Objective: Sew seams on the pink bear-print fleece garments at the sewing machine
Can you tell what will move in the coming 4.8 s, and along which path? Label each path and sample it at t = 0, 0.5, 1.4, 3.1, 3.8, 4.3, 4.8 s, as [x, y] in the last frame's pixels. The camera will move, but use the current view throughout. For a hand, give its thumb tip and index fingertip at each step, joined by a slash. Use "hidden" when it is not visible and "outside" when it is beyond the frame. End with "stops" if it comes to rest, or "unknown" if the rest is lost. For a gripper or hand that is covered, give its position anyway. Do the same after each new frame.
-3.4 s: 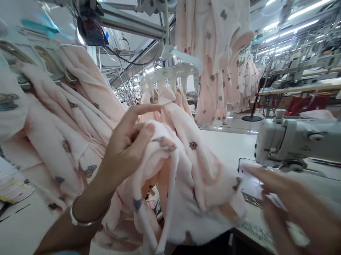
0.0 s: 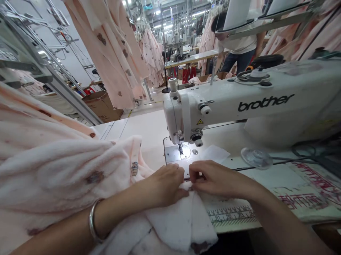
pink bear-print fleece garment: [96, 184] [114, 174] [112, 164] hidden hidden [108, 167] [107, 168]
left hand: [186, 193]/[181, 186] [199, 181]/[183, 183] [181, 173]/[179, 178] unknown
right hand: [200, 182]/[197, 185] [208, 179]/[208, 176] [189, 174]/[190, 177] unknown

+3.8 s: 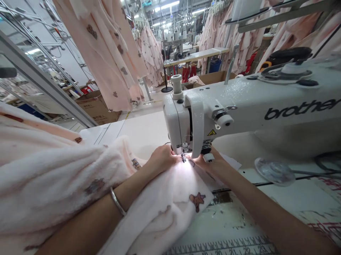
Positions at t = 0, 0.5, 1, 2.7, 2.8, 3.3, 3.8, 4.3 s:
pink bear-print fleece garment: hidden [96, 185] [95, 186] [100, 168] [103, 169] [95, 178] hidden hidden

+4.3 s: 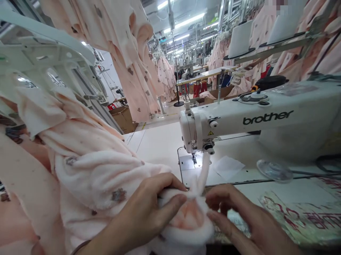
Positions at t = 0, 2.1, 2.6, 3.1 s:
pink bear-print fleece garment: [115, 184] hidden [134, 164] [134, 168]

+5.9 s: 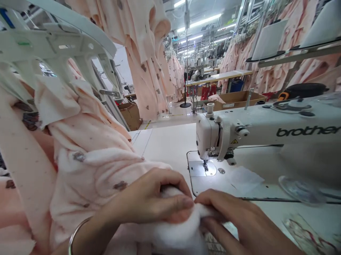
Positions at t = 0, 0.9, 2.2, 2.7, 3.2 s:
pink bear-print fleece garment: [109, 177] [118, 177] [125, 174] stops
left hand: [187, 195]/[186, 198] [220, 197]/[220, 195] unknown
right hand: [207, 213]/[203, 220] [228, 203]/[233, 214] [217, 166]/[219, 168] [215, 166]/[217, 170] [211, 164]/[215, 166]

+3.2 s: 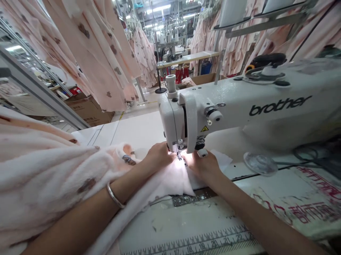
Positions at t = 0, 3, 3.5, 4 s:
pink bear-print fleece garment: [88, 183] [13, 53] stops
dark water bottle with black and orange lid: [265, 62] hidden [252, 195] [245, 192]

